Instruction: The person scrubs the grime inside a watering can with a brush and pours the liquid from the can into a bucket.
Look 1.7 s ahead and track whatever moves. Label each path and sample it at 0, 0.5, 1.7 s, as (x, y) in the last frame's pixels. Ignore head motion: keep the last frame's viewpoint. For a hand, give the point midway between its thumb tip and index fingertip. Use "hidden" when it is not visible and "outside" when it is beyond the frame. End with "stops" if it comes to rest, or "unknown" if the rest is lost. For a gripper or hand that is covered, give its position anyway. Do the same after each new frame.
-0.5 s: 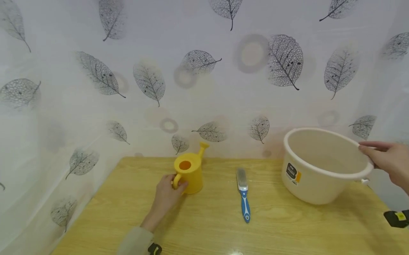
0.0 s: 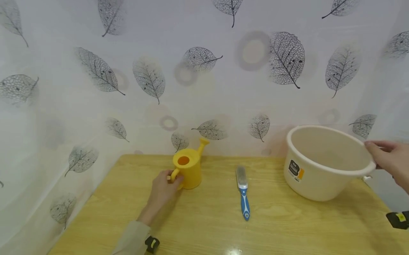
right hand: (375, 143) (374, 141) (315, 178)

